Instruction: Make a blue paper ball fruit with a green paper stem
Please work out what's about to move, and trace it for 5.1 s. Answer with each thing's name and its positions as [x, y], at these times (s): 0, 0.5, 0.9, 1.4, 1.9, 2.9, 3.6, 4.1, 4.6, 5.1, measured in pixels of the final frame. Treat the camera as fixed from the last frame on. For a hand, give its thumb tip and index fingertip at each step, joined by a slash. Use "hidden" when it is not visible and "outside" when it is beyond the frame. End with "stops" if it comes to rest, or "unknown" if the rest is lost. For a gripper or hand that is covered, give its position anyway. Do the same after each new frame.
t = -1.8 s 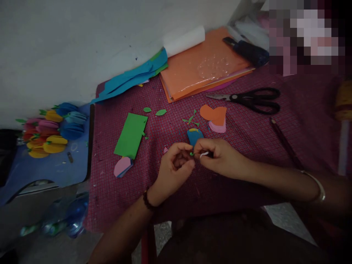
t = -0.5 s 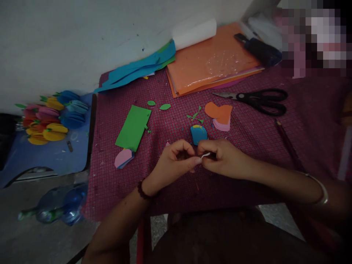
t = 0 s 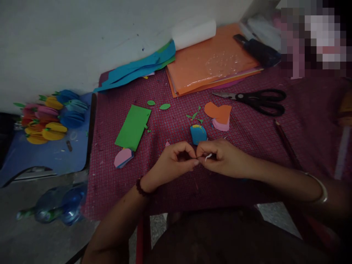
white floss pick: [208, 156] [210, 149] [209, 155] [211, 145] [209, 153] [209, 155] [209, 151] [209, 159] [210, 154] [210, 149]
left hand: [200, 164]/[194, 159] [189, 156]/[187, 153] [201, 161]/[192, 165] [184, 149]/[182, 155] [189, 158]/[190, 158] [194, 156]/[193, 161] [178, 156]/[186, 156] [200, 161]/[190, 165] [190, 154]/[188, 159] [182, 155]/[186, 156]
right hand: [203, 160]/[203, 162] [205, 153]/[207, 156] [206, 159]/[205, 162] [208, 149]/[208, 152] [206, 157]/[206, 159] [207, 157]/[205, 161] [207, 153]/[207, 157] [206, 160]/[204, 163] [209, 156]/[207, 159] [207, 152]/[207, 155]

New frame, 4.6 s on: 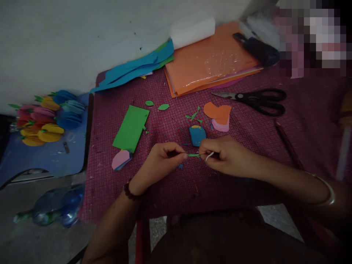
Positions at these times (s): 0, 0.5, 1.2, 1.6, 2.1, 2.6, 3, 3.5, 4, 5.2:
white floss pick: [210, 155] [210, 151] [208, 157] [212, 144] [208, 155] [207, 153] [207, 151] [207, 153] [208, 149] [213, 119]
thin curled green paper strip: [193, 155] [191, 153] [195, 156] [195, 148] [197, 159] [193, 156] [193, 154] [191, 154] [194, 154] [143, 128]
left hand: [189, 156]/[187, 160] [181, 156]/[185, 157] [194, 158]/[188, 168] [176, 147]/[174, 153] [199, 161]/[192, 164] [197, 161]/[194, 156] [186, 153]/[189, 149] [192, 156]/[195, 154] [194, 159]/[192, 153] [145, 168]/[147, 154]
right hand: [209, 157]/[207, 161] [207, 153]/[207, 157] [206, 158]/[205, 160] [207, 149]/[208, 153] [203, 159]/[202, 163] [202, 156]/[203, 160] [203, 155]/[202, 158] [201, 156]/[202, 160] [199, 154]/[204, 157] [198, 124]/[195, 125]

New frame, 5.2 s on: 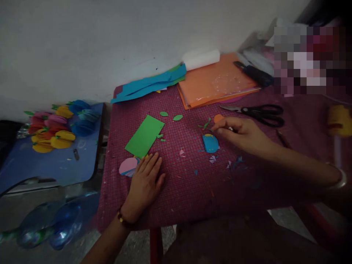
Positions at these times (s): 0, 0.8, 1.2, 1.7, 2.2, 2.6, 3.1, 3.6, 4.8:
folded blue paper stack: [211, 143] [211, 144] [211, 145] [216, 152] [220, 150] [219, 150] [220, 148] [227, 142] [230, 136]
white floss pick: [230, 128] [267, 156] [246, 148] [233, 147] [236, 146] [233, 146] [235, 145] [241, 138] [252, 132]
thin curled green paper strip: [160, 136] [160, 136] [160, 136] [160, 136] [161, 136] [161, 137] [165, 120] [169, 112] [169, 112]
left hand: [163, 174]/[165, 159] [210, 147]/[212, 138] [211, 147]/[209, 143] [227, 159]/[215, 155] [161, 145]/[166, 134] [161, 141]/[165, 137] [161, 123]/[165, 122] [228, 145]/[221, 148] [229, 133]/[222, 129]
right hand: [216, 132]/[212, 133] [256, 159]/[245, 159] [239, 150]/[230, 151] [221, 154]/[228, 156] [224, 151]/[231, 154] [222, 151]/[230, 154] [223, 148]/[231, 152] [228, 143]/[232, 147] [235, 136]/[237, 138]

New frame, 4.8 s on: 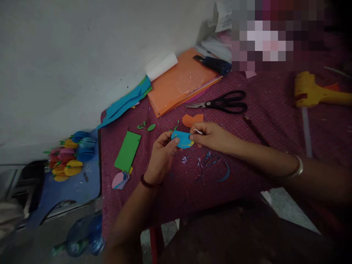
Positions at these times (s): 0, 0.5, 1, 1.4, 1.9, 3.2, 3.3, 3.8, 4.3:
folded blue paper stack: [182, 139] [185, 150] stops
white floss pick: [198, 132] [203, 121] [221, 127] [220, 128] [219, 128] [230, 125] stops
green paper stem: hidden hidden hidden hidden hidden [169, 136] [175, 137] [184, 134] [184, 140]
green paper leaf: [151, 128] [151, 128] [151, 128] [151, 128] [151, 128] [151, 128] [151, 128] [151, 125] [167, 156]
left hand: [178, 138]/[176, 134] [182, 146]/[185, 141] [135, 129]/[138, 128] [141, 127]/[143, 126] [141, 124]/[142, 129] [140, 133]/[142, 134] [138, 128]/[139, 125] [150, 127]/[149, 129] [172, 152]/[170, 149]
right hand: [189, 138]/[193, 138] [204, 122]/[208, 127] [222, 126]/[220, 124] [220, 128]/[219, 127] [219, 129]/[216, 129] [170, 137]/[173, 137] [176, 137]/[179, 138] [186, 134]/[189, 135] [184, 141]/[186, 143]

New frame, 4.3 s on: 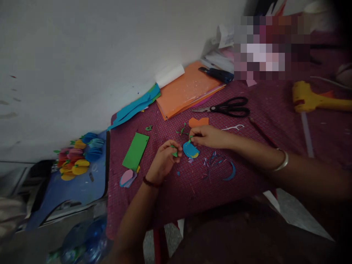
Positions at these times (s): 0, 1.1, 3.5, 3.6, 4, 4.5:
yellow hot glue gun: [311, 99] [311, 99] hidden hidden [216, 135] [217, 136]
left hand: [180, 150]/[178, 148] [187, 145]/[190, 139] [193, 159]/[197, 160] stops

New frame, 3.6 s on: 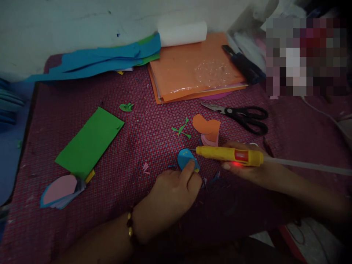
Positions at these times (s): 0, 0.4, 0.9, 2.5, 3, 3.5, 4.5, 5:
green paper stem: hidden hidden hidden [177, 153] [180, 158] [194, 170] [187, 149] [186, 148]
yellow hot glue gun: hidden [236, 155] [237, 156] hidden [296, 139] [301, 141] stops
left hand: [191, 179]/[193, 178] [191, 179]/[193, 179] [191, 180]/[194, 179] [184, 159]/[181, 162] [188, 164]/[181, 164] [197, 173]/[191, 175] [189, 187]/[196, 175] [192, 183]/[196, 172]

